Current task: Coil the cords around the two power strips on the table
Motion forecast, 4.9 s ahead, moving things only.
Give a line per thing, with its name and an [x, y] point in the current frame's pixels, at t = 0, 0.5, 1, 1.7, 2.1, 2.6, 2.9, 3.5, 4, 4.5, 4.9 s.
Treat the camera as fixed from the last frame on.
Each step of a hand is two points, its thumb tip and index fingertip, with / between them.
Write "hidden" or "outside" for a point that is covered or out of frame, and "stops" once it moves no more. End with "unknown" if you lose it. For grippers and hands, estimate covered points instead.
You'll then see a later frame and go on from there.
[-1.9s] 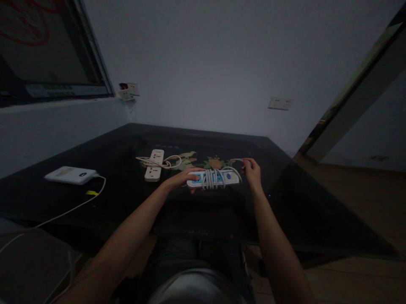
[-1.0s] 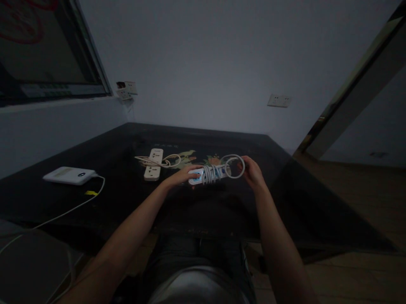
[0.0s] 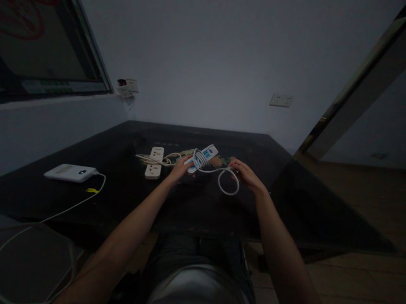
white power strip with blue sockets and cord: [202, 159] [215, 181] [215, 169] [203, 162] [212, 177] [214, 172] [204, 156] [208, 173] [212, 181] [212, 177] [213, 168]
left hand: [197, 163]/[198, 156] [204, 182]/[211, 174] [198, 172]/[209, 164] [197, 165]/[199, 158] [201, 178]/[208, 170] [196, 174]/[209, 166] [194, 160]/[199, 154] [201, 175]/[206, 166] [201, 182]/[210, 173] [198, 177]/[208, 170] [193, 171]/[207, 164]
right hand: [231, 165]/[231, 167] [258, 154]/[256, 152] [227, 169]/[226, 167] [242, 160]/[237, 160] [259, 154]/[259, 150] [226, 168]/[225, 165] [226, 167]/[222, 169] [255, 154]/[254, 154] [265, 153]/[264, 154] [270, 154]/[269, 155] [244, 156]/[242, 156]

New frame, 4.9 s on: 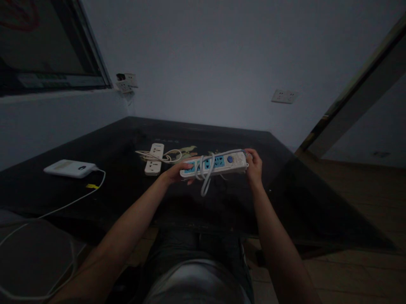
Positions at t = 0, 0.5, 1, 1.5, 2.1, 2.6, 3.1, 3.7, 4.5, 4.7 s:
white power strip with blue sockets and cord: [213, 165] [203, 151] [200, 159] [210, 187] [201, 148] [204, 162] [206, 158] [206, 147] [211, 169] [219, 177]
left hand: [193, 168]/[207, 161] [197, 157]/[199, 150] unknown
right hand: [245, 153]/[243, 154] [213, 173]/[208, 172] [264, 153]/[260, 152] [290, 159]/[285, 160] [242, 160]/[240, 162] [288, 156]/[283, 160] [281, 153]/[279, 153] [207, 170]/[206, 163] [237, 150]/[235, 148] [235, 150]/[233, 149]

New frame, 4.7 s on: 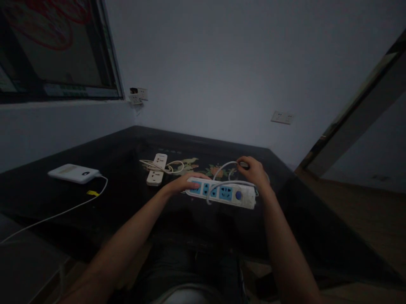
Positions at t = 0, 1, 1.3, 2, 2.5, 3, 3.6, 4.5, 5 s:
white power strip with blue sockets and cord: [220, 192] [208, 171] [212, 175] [218, 188] [214, 170] [197, 159] [193, 152] [214, 165] [224, 189]
left hand: [200, 188]/[210, 183] [201, 174]/[201, 170] [202, 177]/[206, 172] [211, 189]/[213, 183] [205, 174]/[205, 170] [190, 164]/[192, 164] [185, 159]/[187, 159] [197, 172]/[201, 164] [201, 187]/[211, 182]
right hand: [237, 166]/[235, 164] [255, 171]/[252, 175] [264, 170]/[263, 175] [260, 168]/[257, 172] [247, 170]/[242, 174] [221, 179]/[219, 181] [207, 190]/[209, 186] [214, 195]/[210, 182] [213, 192]/[211, 187]

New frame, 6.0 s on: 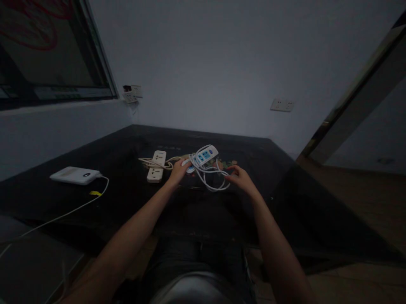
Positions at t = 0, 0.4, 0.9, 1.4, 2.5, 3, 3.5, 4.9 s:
white power strip with blue sockets and cord: [201, 158] [190, 158] [198, 161] [205, 164] [207, 162] stops
left hand: [193, 162]/[194, 160] [185, 160]/[187, 161] [190, 163]/[191, 164] [197, 166]/[195, 165] [198, 166]/[195, 164] stops
right hand: [225, 177]/[227, 171] [242, 176]/[241, 174] [307, 217]/[304, 217] [316, 204]/[314, 198] [232, 177]/[232, 180] [224, 181]/[225, 182] [214, 186]/[217, 186] [216, 177]/[214, 169]

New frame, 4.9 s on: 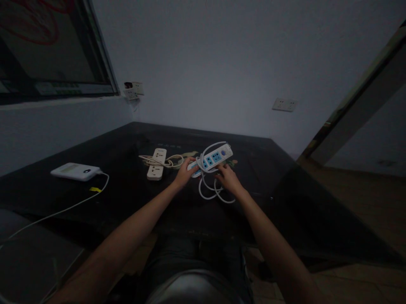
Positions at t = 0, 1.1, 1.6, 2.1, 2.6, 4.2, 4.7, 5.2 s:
white power strip with blue sockets and cord: [211, 160] [210, 161] [204, 156] [193, 144] [196, 149] [209, 179] [215, 175] [213, 175]
left hand: [200, 166]/[197, 162] [201, 166]/[198, 165] [194, 161]/[193, 161] [179, 153]/[183, 151] [186, 154]/[187, 152] [208, 180]/[210, 172] stops
right hand: [217, 175]/[214, 168] [224, 172]/[223, 171] [240, 169]/[241, 165] [260, 164]/[265, 168] [258, 164]/[264, 165] [190, 167]/[184, 157] [177, 170]/[168, 163] [199, 155]/[202, 154]

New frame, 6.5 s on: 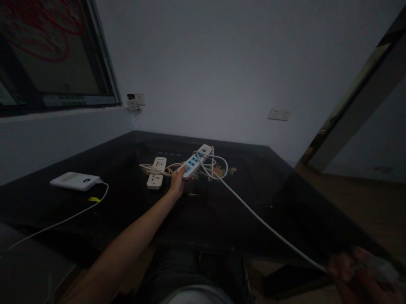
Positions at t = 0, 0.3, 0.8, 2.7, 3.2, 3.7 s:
white power strip with blue sockets and cord: [196, 161] [199, 159] [203, 159] [215, 173] [213, 169] [216, 175]
left hand: [188, 166]/[190, 166] [190, 167]/[190, 165] [192, 168]/[193, 162] [198, 177]/[202, 172] [196, 174]/[200, 169] [199, 179]/[205, 172]
right hand: [359, 270]/[355, 263] [288, 236]/[275, 225] [233, 192]/[230, 186] [215, 163]/[215, 160] [212, 172]/[213, 166] unknown

